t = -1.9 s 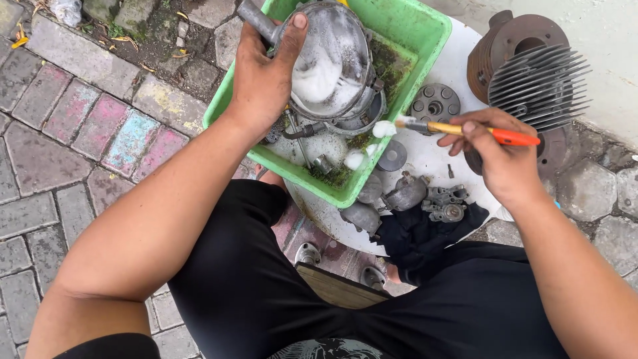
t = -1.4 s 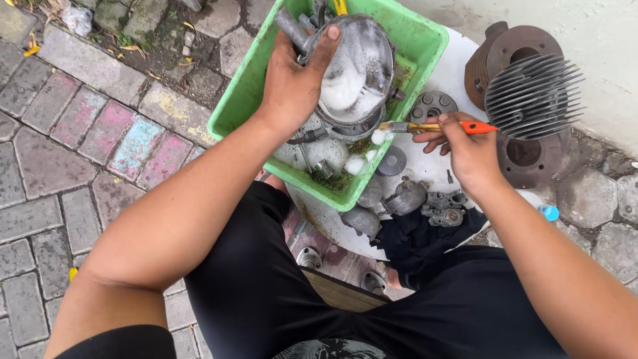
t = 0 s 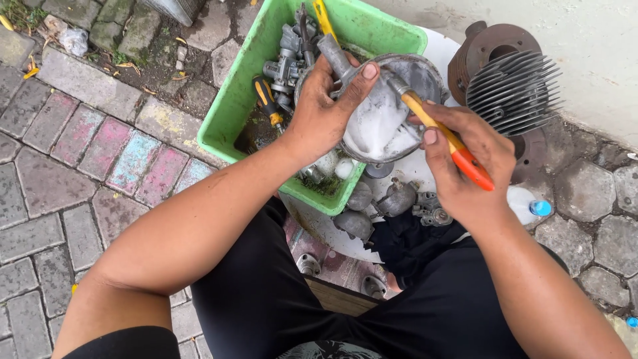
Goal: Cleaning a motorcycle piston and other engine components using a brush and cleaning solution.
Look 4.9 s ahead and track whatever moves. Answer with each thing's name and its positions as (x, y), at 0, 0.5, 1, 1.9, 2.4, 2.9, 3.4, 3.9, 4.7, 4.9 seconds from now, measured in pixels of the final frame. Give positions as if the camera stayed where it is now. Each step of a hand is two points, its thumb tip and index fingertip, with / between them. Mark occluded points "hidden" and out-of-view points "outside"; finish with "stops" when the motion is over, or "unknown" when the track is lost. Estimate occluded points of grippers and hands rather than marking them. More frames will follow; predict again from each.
round metal engine cover with spout: (387, 107) (395, 105) (388, 94) (384, 90) (384, 91) (383, 83) (365, 58) (317, 51) (337, 64) (346, 60)
paintbrush with orange and yellow handle: (439, 130) (459, 171) (441, 167) (446, 143) (439, 159) (451, 132) (412, 127) (445, 113) (449, 130) (430, 121)
left hand: (371, 71)/(359, 75) (383, 61)/(372, 74) (378, 64)/(357, 62) (372, 60)/(348, 60) (376, 59)/(354, 61) (378, 57)/(352, 56) (346, 36)/(324, 38) (294, 25)/(279, 33) (313, 33)/(295, 42) (320, 27)/(301, 35)
right hand: (425, 136)/(422, 119) (444, 165)/(436, 160) (423, 163)/(417, 155) (436, 145)/(430, 132) (424, 150)/(417, 146) (443, 118)/(436, 126) (410, 118)/(401, 125) (443, 118)/(428, 106) (441, 125)/(435, 128) (434, 96)/(418, 116)

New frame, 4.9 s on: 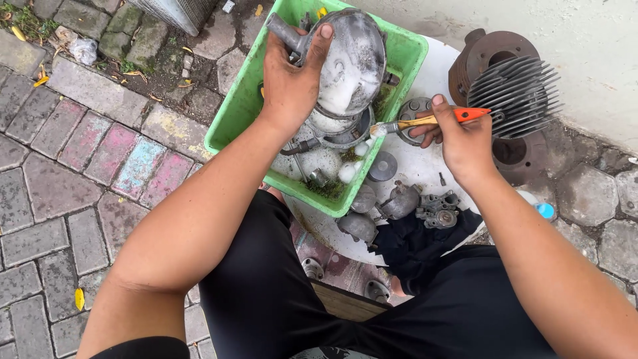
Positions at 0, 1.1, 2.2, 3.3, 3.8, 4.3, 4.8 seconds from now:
round metal engine cover with spout: (349, 62) (388, 92) (396, 104) (390, 94) (388, 90) (386, 90) (391, 93)
paintbrush with orange and yellow handle: (431, 121) (452, 108) (448, 138) (443, 121) (443, 123) (449, 115) (444, 131)
left hand: (325, 30)/(305, 39) (374, 59)/(356, 61) (384, 67)/(373, 70) (380, 60)/(360, 63) (378, 59)/(355, 61) (380, 59)/(355, 63) (387, 64)/(361, 63)
right hand: (434, 96)/(419, 116) (441, 110)/(441, 96) (436, 133)/(427, 131) (430, 119)/(423, 108) (430, 123)/(423, 111) (439, 116)/(434, 104) (430, 130)/(423, 118)

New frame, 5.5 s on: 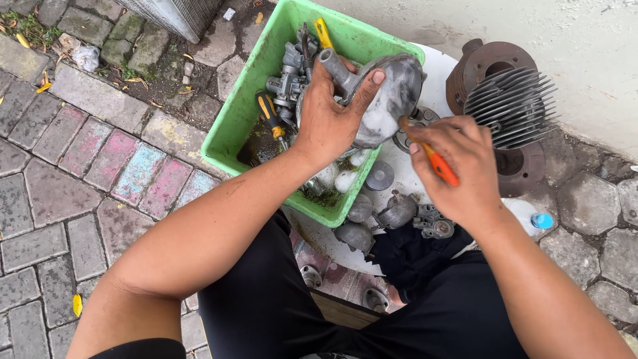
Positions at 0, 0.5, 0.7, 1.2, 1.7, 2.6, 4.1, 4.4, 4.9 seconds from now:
round metal engine cover with spout: (384, 100) (384, 74) (383, 77) (388, 92) (385, 83) (311, 70) (343, 85) (377, 110) (381, 120)
paintbrush with orange and yellow handle: (424, 148) (424, 147) (439, 140) (467, 135) (442, 147) (427, 129) (476, 110) (435, 136) (424, 160)
left hand: (377, 75)/(351, 74) (359, 57)/(338, 56) (354, 58)/(338, 58) (378, 77)/(354, 65) (369, 66)/(345, 58) (284, 41)/(271, 52) (326, 54)/(308, 63) (364, 79)/(342, 76) (369, 88)/(352, 83)
right hand: (415, 148)/(411, 133) (415, 143)/(404, 130) (435, 141)/(419, 124) (460, 131)/(448, 124) (434, 141)/(423, 135) (419, 132)/(415, 125) (478, 113)/(476, 108) (424, 142)/(420, 127) (420, 159)/(409, 151)

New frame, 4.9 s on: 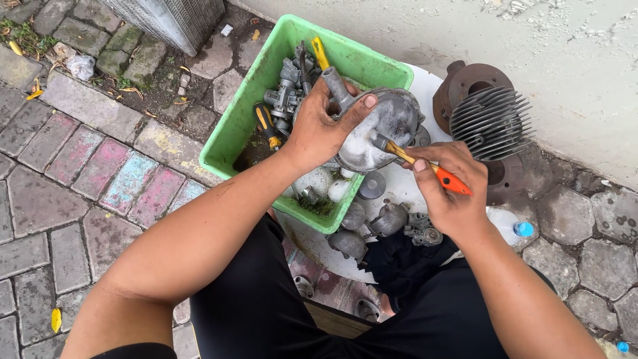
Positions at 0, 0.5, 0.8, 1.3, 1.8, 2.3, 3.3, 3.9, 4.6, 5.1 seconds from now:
round metal engine cover with spout: (378, 129) (376, 123) (374, 125) (368, 124) (368, 105) (372, 105) (361, 92) (335, 84) (342, 100) (365, 109)
paintbrush with orange and yellow handle: (419, 165) (410, 176) (394, 161) (402, 167) (399, 170) (394, 168) (441, 143) (400, 140) (420, 136) (461, 142)
left hand: (368, 99)/(351, 95) (368, 95)/(350, 91) (371, 96)/(352, 94) (369, 97)/(347, 94) (363, 85)/(341, 82) (376, 102)/(350, 84) (341, 67)/(323, 72) (317, 59)/(298, 62) (334, 73)/(313, 75) (352, 76)/(334, 80)
right hand: (415, 163)/(405, 156) (404, 170)/(394, 166) (388, 166)/(379, 153) (396, 168)/(390, 165) (395, 165)/(390, 159) (388, 169)/(378, 159) (451, 147)/(432, 137) (400, 141)/(393, 136) (422, 138)/(417, 136) (453, 142)/(457, 135)

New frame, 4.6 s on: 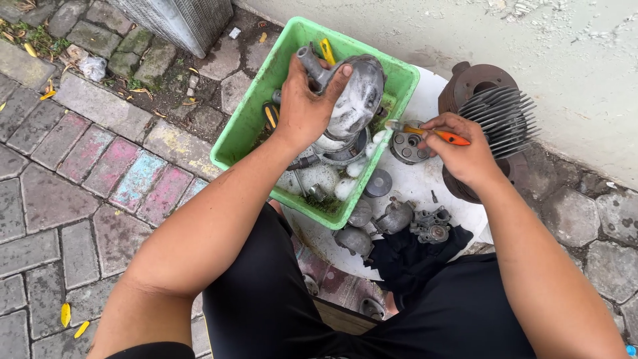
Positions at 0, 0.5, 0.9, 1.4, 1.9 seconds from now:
round metal engine cover with spout: (353, 96) (375, 105) (397, 127) (392, 147) (304, 154)
paintbrush with orange and yellow handle: (427, 133) (468, 136) (445, 171) (428, 182) (457, 171)
left hand: (346, 69)/(325, 72) (363, 73)/(345, 77) (386, 89)/(365, 87) (399, 118)/(369, 108) (329, 137)/(306, 126)
right hand: (429, 135)/(424, 133) (461, 136)/(465, 130) (432, 173)/(429, 164) (417, 180)/(410, 175) (448, 168)/(443, 163)

